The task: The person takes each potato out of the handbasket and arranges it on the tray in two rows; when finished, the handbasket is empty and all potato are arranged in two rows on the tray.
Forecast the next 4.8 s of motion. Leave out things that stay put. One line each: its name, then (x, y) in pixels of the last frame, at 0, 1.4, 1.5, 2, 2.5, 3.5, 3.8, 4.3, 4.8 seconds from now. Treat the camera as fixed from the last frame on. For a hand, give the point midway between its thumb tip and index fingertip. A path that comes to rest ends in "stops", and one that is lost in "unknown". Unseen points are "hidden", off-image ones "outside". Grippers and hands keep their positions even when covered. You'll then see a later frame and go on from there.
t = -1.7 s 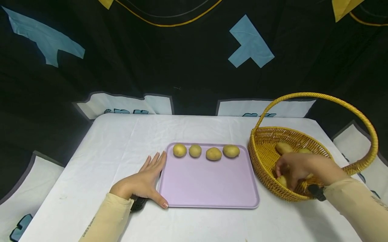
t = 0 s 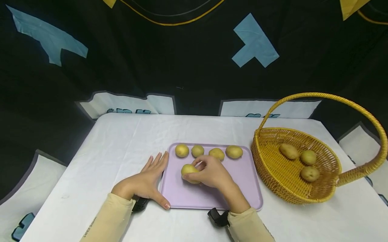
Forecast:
long pale yellow potato: (191, 173) (180, 175) stops
round speckled potato: (310, 174) (310, 174) (310, 174) (310, 174) (310, 174) (310, 174) (310, 174) (308, 173) (302, 170)
right hand: (185, 173) (186, 167) (191, 165) (216, 158) (227, 159) (290, 169) (294, 171) (298, 173) (294, 173)

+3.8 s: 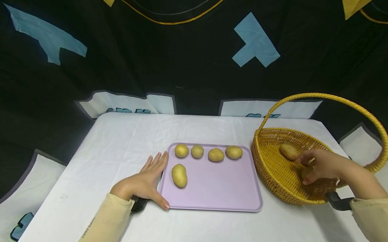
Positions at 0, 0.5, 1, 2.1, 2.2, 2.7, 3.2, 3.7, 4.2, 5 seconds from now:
round speckled potato: (309, 174) (308, 174) (302, 172) (277, 157) (270, 158) (230, 168) (204, 176) (199, 177) (198, 176) (202, 175)
right hand: (294, 172) (298, 174) (294, 173) (264, 158) (257, 159) (219, 170) (194, 178) (189, 178) (190, 176) (198, 174)

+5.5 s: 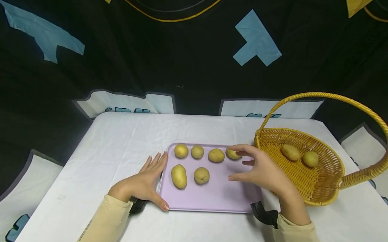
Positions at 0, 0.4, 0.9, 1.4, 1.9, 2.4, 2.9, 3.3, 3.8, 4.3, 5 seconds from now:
oblong brownish potato: (290, 152) (290, 152) (290, 152) (290, 152) (288, 152) (285, 152) (287, 149) (291, 144) (263, 155) (233, 172) (220, 178)
right hand: (223, 163) (238, 159) (252, 154) (274, 155) (277, 155) (275, 153) (275, 149) (276, 144) (251, 154) (221, 173) (210, 179)

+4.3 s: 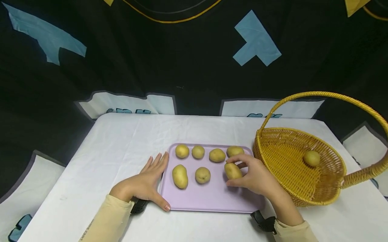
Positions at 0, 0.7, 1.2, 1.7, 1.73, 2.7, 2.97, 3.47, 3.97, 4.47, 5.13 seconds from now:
oblong brownish potato: (233, 172) (221, 178) stops
round greenish-yellow potato: (312, 159) (312, 159) (312, 159) (312, 159) (312, 159) hidden hidden hidden hidden (299, 159) (288, 154)
right hand: (222, 173) (210, 179) (211, 179) (230, 167) (233, 165) (282, 153) (286, 154) (294, 157) unknown

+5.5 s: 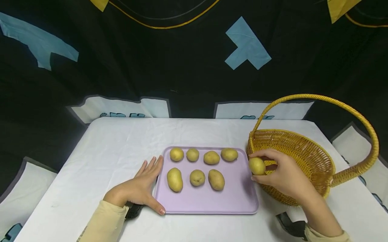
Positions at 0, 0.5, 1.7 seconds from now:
round greenish-yellow potato: (257, 166) (238, 179) (234, 183)
right hand: (246, 167) (226, 181) (223, 184)

